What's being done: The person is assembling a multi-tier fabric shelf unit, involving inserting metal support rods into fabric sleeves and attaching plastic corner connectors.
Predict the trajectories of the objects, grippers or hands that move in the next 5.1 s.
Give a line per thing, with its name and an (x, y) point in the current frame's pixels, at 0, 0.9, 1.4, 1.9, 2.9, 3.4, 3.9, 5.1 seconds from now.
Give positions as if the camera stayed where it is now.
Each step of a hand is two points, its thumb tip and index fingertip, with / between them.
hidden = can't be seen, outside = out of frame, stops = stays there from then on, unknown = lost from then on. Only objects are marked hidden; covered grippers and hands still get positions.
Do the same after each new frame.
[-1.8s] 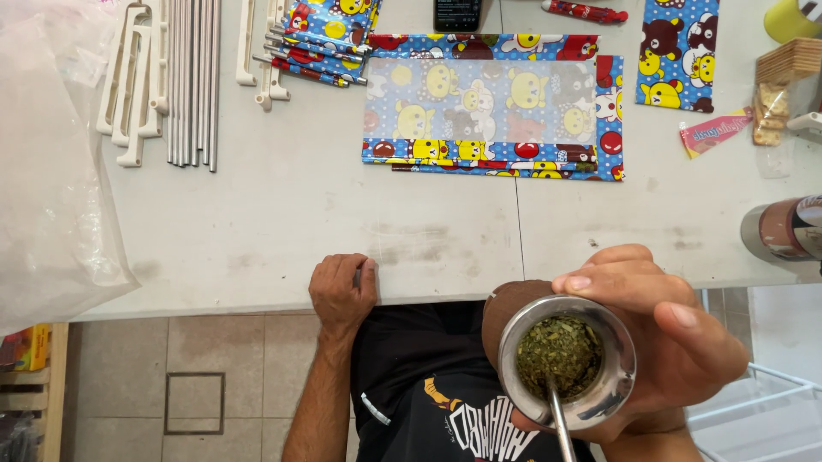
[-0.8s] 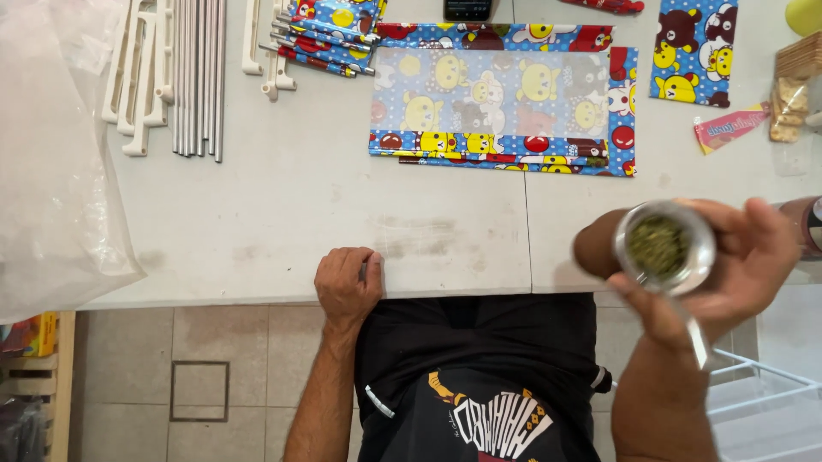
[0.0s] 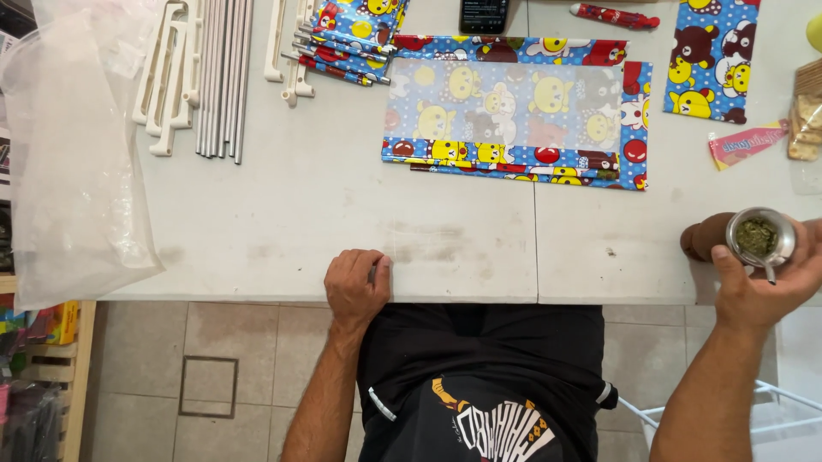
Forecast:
blue cartoon-print fabric sleeve: (503, 103) (503, 103) (503, 103) (503, 103) (512, 111) (483, 225) (480, 225) (467, 229)
left hand: (383, 257)/(381, 263) (383, 256)/(381, 263) (386, 255)/(383, 261) (387, 255)/(384, 261) (387, 255)/(382, 260) (329, 260)/(334, 254) (253, 166)/(238, 155) (502, 355)/(503, 354)
right hand: (719, 241)/(792, 226) (674, 269)/(705, 285) (505, 230)/(524, 197) (524, 185)/(535, 175) (550, 154)/(541, 156) (507, 279)/(499, 277) (533, 284)/(540, 270) (569, 262)/(546, 241)

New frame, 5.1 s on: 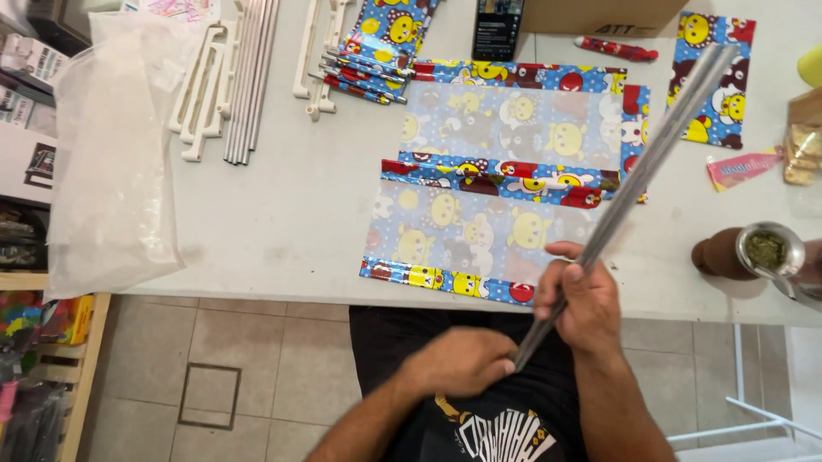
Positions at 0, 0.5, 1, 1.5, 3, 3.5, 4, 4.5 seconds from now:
blue cartoon-print fabric sleeve: (478, 235) (483, 240) (482, 254) (448, 276) (399, 269) (423, 289) (381, 272) (405, 270)
silver metal rod: (619, 212) (652, 287) (652, 261) (547, 226) (628, 295) (614, 301) (599, 274) (566, 268)
silver metal rod: (629, 212) (678, 290) (680, 268) (565, 218) (647, 287) (614, 292) (662, 281) (598, 251)
left hand: (508, 360)/(508, 360) (546, 175)/(543, 164) (531, 200)/(531, 207) (500, 255)/(508, 248) (493, 254)/(478, 247) (536, 284)/(528, 266) (444, 245)/(438, 243) (478, 248)/(470, 244)
right hand: (574, 268)/(552, 249) (652, 321)/(642, 331) (651, 303)/(649, 302) (539, 285)/(539, 280) (677, 319)/(693, 316) (584, 290)/(598, 285) (662, 297)/(676, 284) (596, 273)/(606, 264)

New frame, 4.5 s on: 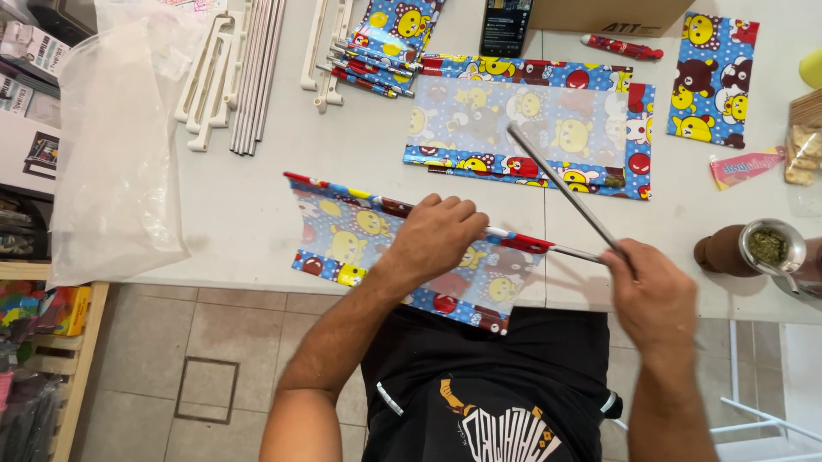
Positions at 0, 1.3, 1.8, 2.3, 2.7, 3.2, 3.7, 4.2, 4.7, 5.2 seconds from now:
blue cartoon-print fabric sleeve: (411, 254) (434, 219) (491, 227) (485, 223) (488, 220) (475, 234) (441, 220) stops
silver metal rod: (572, 253) (434, 207) (489, 221) (487, 223) (492, 225) (475, 273) (436, 276) stops
silver metal rod: (604, 235) (605, 227) (699, 216) (646, 205) (645, 205) (577, 258) (548, 278) (539, 285) (549, 286) (600, 267)
left hand: (485, 231)/(477, 228) (501, 215)/(505, 221) (326, 185)/(324, 173) (344, 204)/(340, 176) (354, 202)/(357, 188) (365, 248)/(364, 236) (484, 179)/(493, 161) (486, 186)/(485, 179) (490, 188)/(501, 175) (499, 195)/(511, 185)
right hand: (602, 256)/(612, 248) (581, 252)/(583, 241) (634, 247)/(637, 244) (616, 251)/(621, 245) (618, 250)/(624, 239) (578, 300)/(579, 286) (540, 285)/(544, 273) (533, 287)/(536, 282) (539, 293)/(547, 285) (595, 272)/(601, 269)

